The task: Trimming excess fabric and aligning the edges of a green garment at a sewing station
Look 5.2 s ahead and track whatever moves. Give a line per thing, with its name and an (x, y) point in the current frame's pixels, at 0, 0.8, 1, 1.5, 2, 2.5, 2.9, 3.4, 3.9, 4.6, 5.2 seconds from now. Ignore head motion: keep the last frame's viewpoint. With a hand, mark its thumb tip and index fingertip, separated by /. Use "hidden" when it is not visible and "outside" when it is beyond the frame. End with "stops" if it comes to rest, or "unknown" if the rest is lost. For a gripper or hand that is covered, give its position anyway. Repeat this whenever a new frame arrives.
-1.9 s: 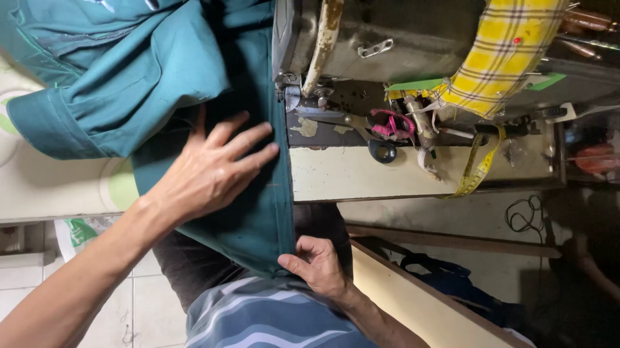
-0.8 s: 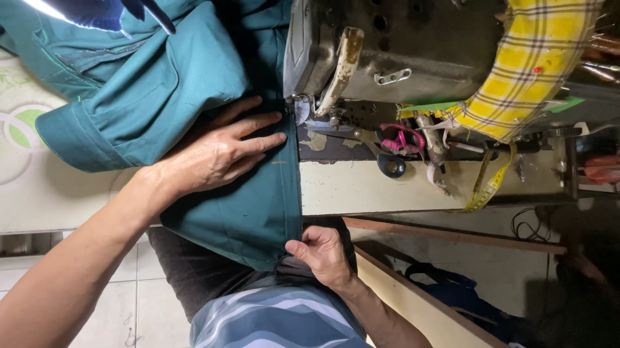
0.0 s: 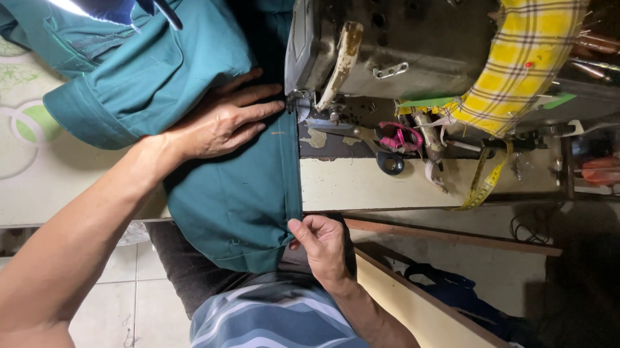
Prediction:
green garment: (199, 85) (212, 107) (198, 50) (205, 81) (204, 71) (199, 72) (192, 78) (183, 80) (183, 77) (185, 73) (187, 67)
left hand: (261, 125)/(285, 103) (212, 43)/(216, 5) (232, 86)/(225, 97) (266, 166)/(289, 151) (263, 142)/(289, 127) (283, 155)/(277, 136) (269, 201)/(276, 190) (295, 235)/(279, 185) (276, 194)/(278, 186) (277, 197)/(291, 189) (274, 179)/(276, 178)
right hand: (290, 222)/(296, 241) (286, 201)/(289, 180) (292, 214)/(294, 197) (290, 209)/(289, 194) (287, 185)/(288, 170) (293, 167)/(290, 158) (309, 150)/(286, 145) (294, 161)/(285, 161) (298, 176)/(290, 164) (304, 174)/(294, 166) (309, 170)/(297, 163)

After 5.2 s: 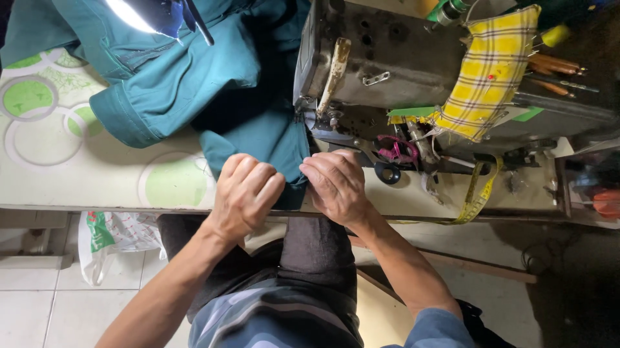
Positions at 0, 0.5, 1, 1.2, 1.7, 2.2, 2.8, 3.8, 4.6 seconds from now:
left hand: (279, 179)/(280, 181) (320, 203)/(308, 157) (288, 174)/(290, 177) (290, 175)/(288, 181) (294, 171)/(294, 171) (280, 201)/(289, 192) (268, 221)/(289, 188) (265, 183)/(289, 151) (269, 159)/(290, 135)
right hand: (309, 172)/(298, 165) (316, 166)/(310, 161) (305, 170)/(306, 157) (306, 166)/(298, 166) (311, 167)/(304, 168) (302, 193)/(300, 193) (308, 187)/(297, 186) (319, 161)/(298, 152) (315, 143)/(299, 136)

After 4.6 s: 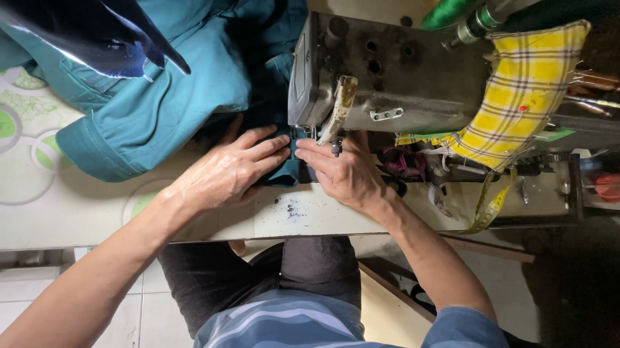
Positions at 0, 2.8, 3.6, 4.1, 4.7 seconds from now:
green garment: (199, 97) (182, 137) (168, 158) stops
scissors with pink and black handles: (390, 172) (390, 172) (344, 172) (277, 254) (279, 246)
left hand: (265, 177)/(287, 151) (192, 254)/(218, 226) (220, 262)/(231, 238) (225, 257)/(232, 236) (221, 254)/(229, 238)
right hand: (315, 158)/(296, 152) (617, 201)/(600, 197) (387, 186)/(370, 165) (330, 268)/(297, 241) (324, 260)/(294, 234)

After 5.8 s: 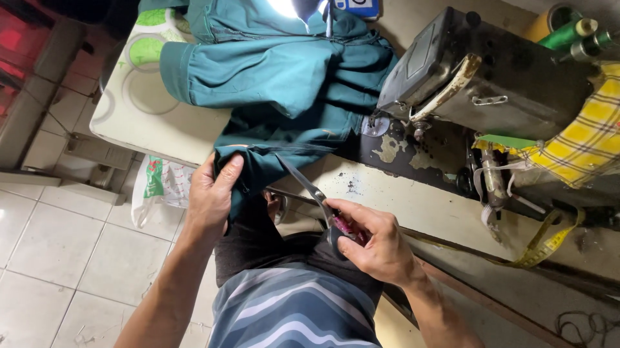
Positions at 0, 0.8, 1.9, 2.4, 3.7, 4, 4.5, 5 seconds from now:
green garment: (276, 97) hidden (186, 80) (189, 79) (183, 79) (179, 78) stops
scissors with pink and black handles: (324, 203) (328, 169) (367, 168) (355, 175) (345, 152) (343, 141) (333, 138) (335, 133)
right hand: (341, 239)/(329, 202) (342, 185)/(327, 159) (384, 197)/(375, 182) (347, 168)/(353, 163) (325, 125)/(323, 136) (307, 109)/(309, 120) (300, 105)/(300, 123) (303, 97)/(308, 118)

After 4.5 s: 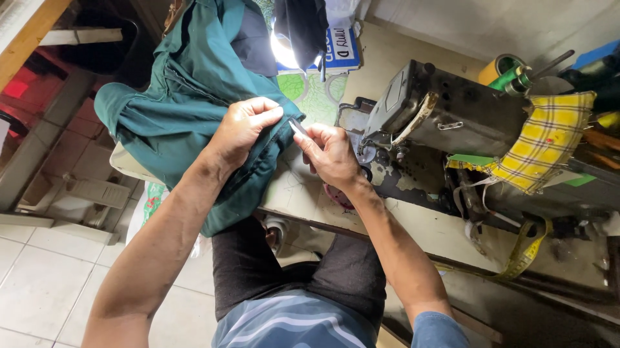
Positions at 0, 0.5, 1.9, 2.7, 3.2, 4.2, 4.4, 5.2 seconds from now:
green garment: (194, 114) (194, 115) (215, 133) (215, 133) (217, 133) (215, 134) (212, 136) (232, 151)
scissors with pink and black handles: (327, 162) (329, 157) (349, 165) (352, 166) (362, 184) (363, 180) (363, 180) (387, 180)
left hand: (281, 110)/(280, 112) (276, 121)/(279, 123) (304, 157)/(306, 136) (308, 163)/(305, 167) (297, 156)/(298, 159) (309, 171)/(306, 176) (268, 163)/(272, 168) (227, 227)/(227, 211)
right hand: (298, 135)/(299, 150) (301, 127)/(305, 144) (318, 147)/(326, 153) (323, 138)/(322, 143) (318, 159)/(327, 166) (328, 163)/(339, 174) (329, 163)/(338, 174) (351, 167)/(362, 159)

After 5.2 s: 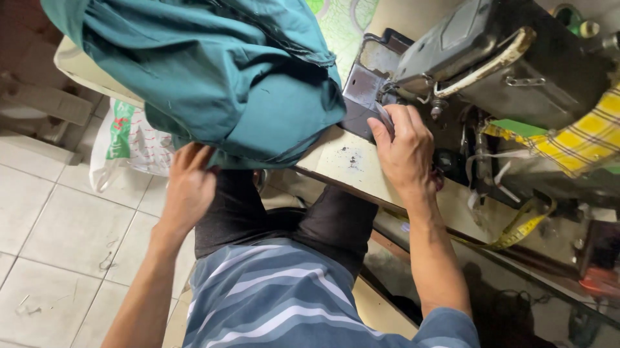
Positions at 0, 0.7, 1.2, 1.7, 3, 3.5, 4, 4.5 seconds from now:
green garment: (223, 77) (191, 97) (218, 256) (268, 142) (261, 129) (249, 110) stops
scissors with pink and black handles: (409, 140) (419, 155) stops
left hand: (214, 168)/(215, 151) (110, 291)/(109, 289) unknown
right hand: (370, 119)/(384, 111) (300, 107)/(295, 120) outside (367, 208)/(376, 224) (337, 186)/(341, 160) stops

